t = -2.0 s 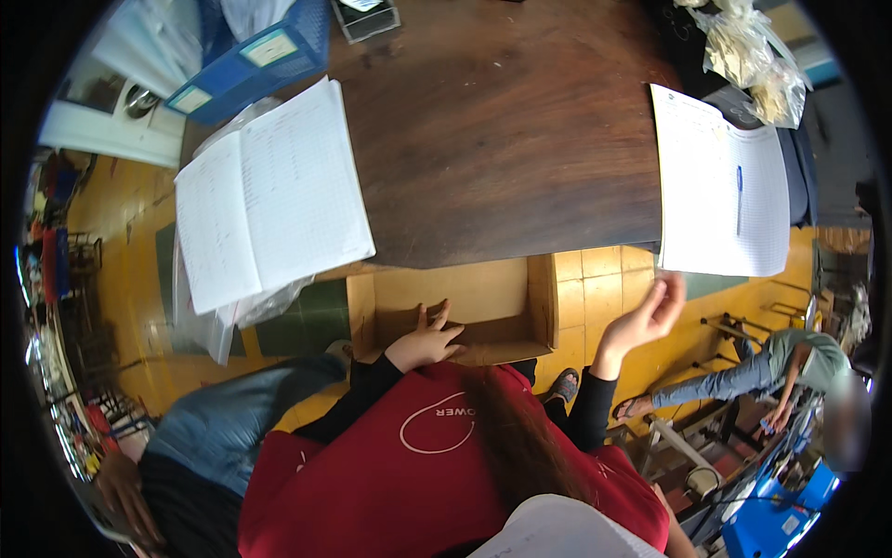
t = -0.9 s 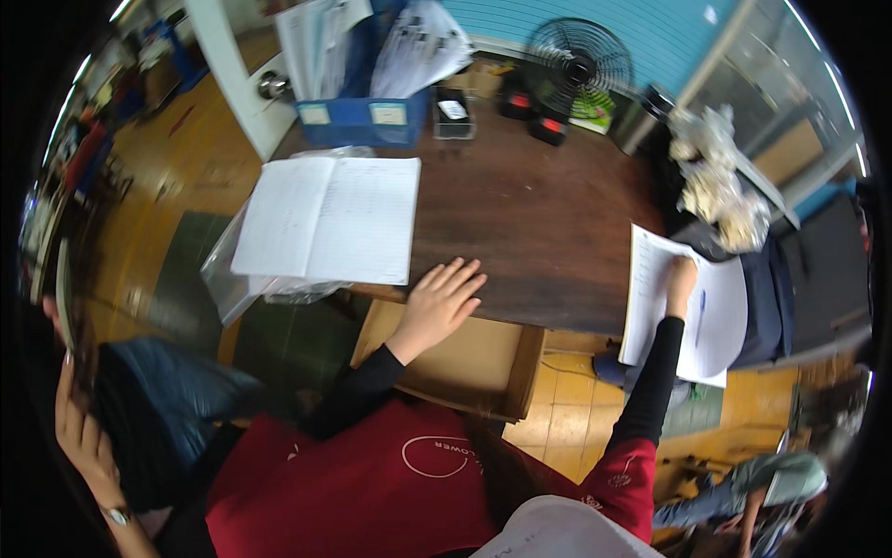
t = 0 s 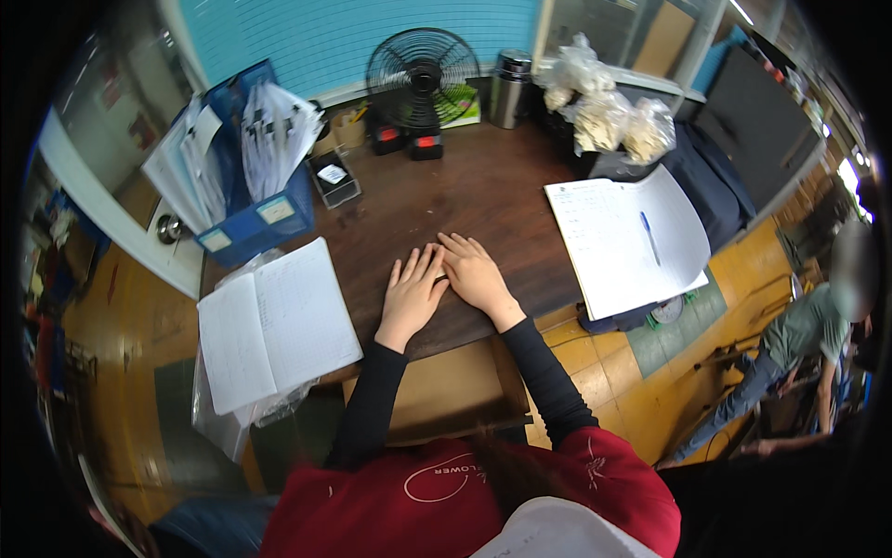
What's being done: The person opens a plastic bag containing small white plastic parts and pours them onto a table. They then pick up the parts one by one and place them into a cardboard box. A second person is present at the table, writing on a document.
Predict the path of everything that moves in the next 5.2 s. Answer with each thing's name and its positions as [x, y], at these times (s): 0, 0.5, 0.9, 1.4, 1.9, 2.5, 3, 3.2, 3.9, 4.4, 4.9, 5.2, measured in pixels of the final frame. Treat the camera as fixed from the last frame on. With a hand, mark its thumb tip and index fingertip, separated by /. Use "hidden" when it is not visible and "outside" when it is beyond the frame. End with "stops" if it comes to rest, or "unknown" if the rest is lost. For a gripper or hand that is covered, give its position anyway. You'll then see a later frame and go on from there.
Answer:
left hand: [445, 281]/[438, 247] [446, 287]/[443, 254] [431, 281]/[430, 247] [430, 284]/[428, 254] [424, 279]/[422, 272] [426, 281]/[424, 271] unknown
right hand: [446, 262]/[440, 244] [449, 270]/[444, 246] [431, 262]/[431, 250] [436, 279]/[433, 267] [432, 278]/[431, 271] [436, 281]/[433, 276] [437, 283]/[434, 277] [436, 285]/[432, 276] [435, 280]/[441, 271] [438, 282]/[443, 280] stops

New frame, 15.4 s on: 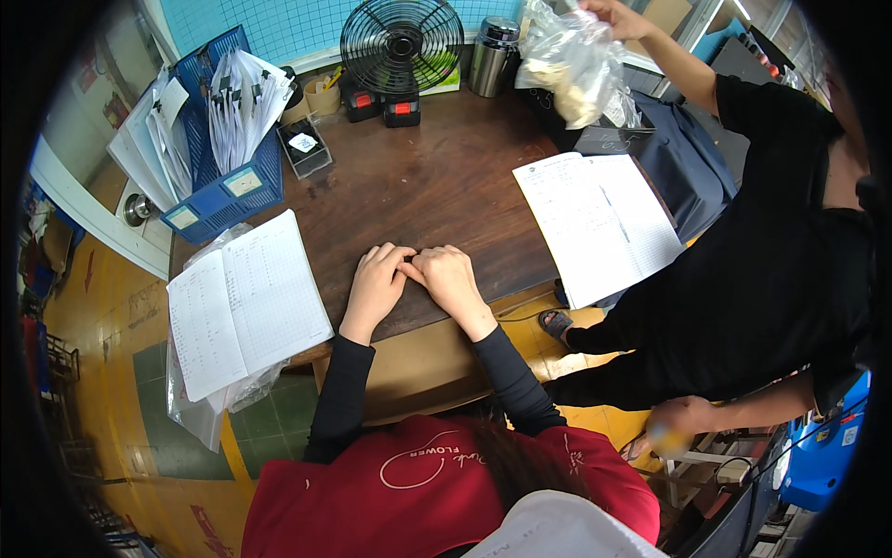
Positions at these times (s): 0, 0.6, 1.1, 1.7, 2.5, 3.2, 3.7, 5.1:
shallow cardboard box: [415, 371] [415, 371] [409, 370] [417, 366] [423, 362] [418, 367] [421, 343] [409, 367]
left hand: [404, 268]/[409, 256] [401, 296]/[407, 282] [337, 371]/[332, 358] [342, 370]/[330, 350] outside/[401, 496] outside/[416, 547] [371, 528]/[472, 511] [389, 393]/[378, 372]
right hand: [402, 264]/[420, 268] [404, 300]/[420, 305] [466, 325]/[486, 305] [491, 341]/[498, 337] [487, 331]/[502, 330] [479, 332]/[496, 334] [479, 330]/[491, 328] [466, 324]/[480, 320]

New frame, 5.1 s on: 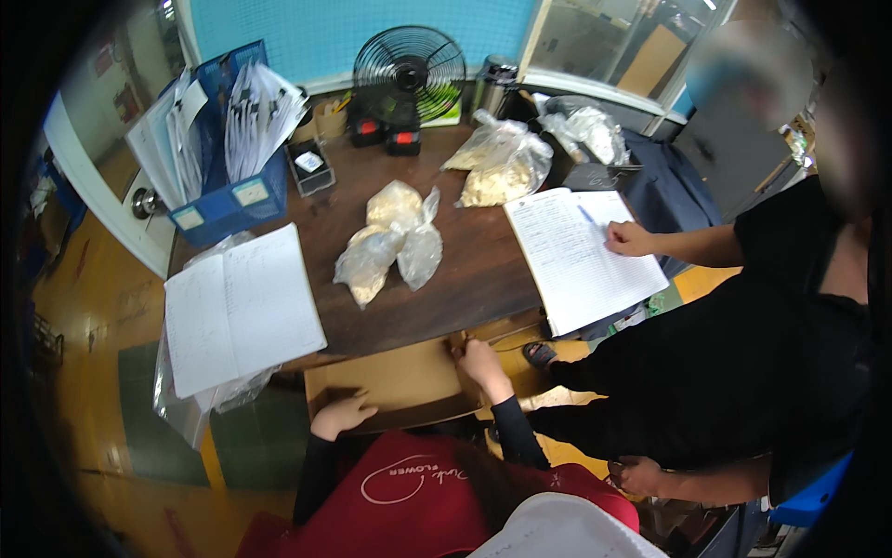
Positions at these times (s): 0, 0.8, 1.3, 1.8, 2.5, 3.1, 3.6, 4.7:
left hand: [375, 410]/[365, 389] [377, 317]/[379, 296] [367, 339]/[374, 328] [400, 379]/[412, 361] [402, 381]/[414, 367] [380, 373]/[391, 369] [314, 358]/[318, 337] [296, 315]/[289, 292]
right hand: [454, 348]/[468, 346] [405, 344]/[400, 333] [401, 371]/[394, 342] [401, 371]/[386, 337] [406, 374]/[394, 336] [406, 383]/[399, 381] [406, 395]/[397, 395] [341, 333]/[333, 307]

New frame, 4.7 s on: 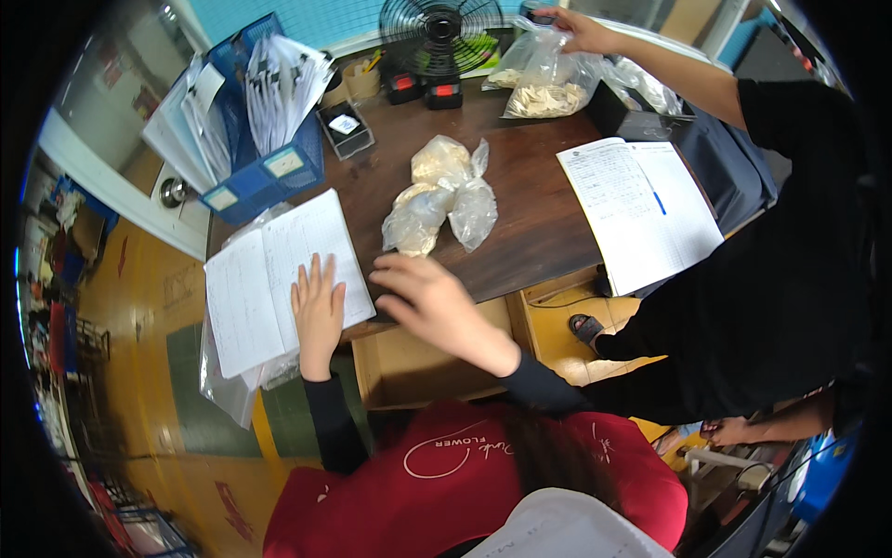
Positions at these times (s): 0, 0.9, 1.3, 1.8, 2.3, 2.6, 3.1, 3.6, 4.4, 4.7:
clear bag of white parts with blue writing: [415, 220] [393, 185] [407, 189] [453, 221] [434, 253] [460, 262] [443, 225] [471, 210] [480, 205] [507, 200]
knotted clear bag of white parts: [447, 169] [476, 156] stops
left hand: [338, 286]/[329, 263] [354, 170]/[358, 151] [351, 176]/[383, 156] [379, 195]/[379, 182] [429, 224]/[425, 212] [452, 254]/[450, 243] [388, 260]/[388, 250] [299, 246]/[278, 223] [333, 295]/[310, 249] [267, 237]/[277, 229]
right hand: [386, 303]/[376, 276] [548, 180]/[530, 161] [454, 193]/[480, 136] [481, 204]/[481, 170] [447, 215]/[446, 187] [467, 205]/[456, 198] [468, 233]/[481, 167] [553, 217]/[535, 184] [542, 209]/[548, 194] [568, 190]/[571, 188]

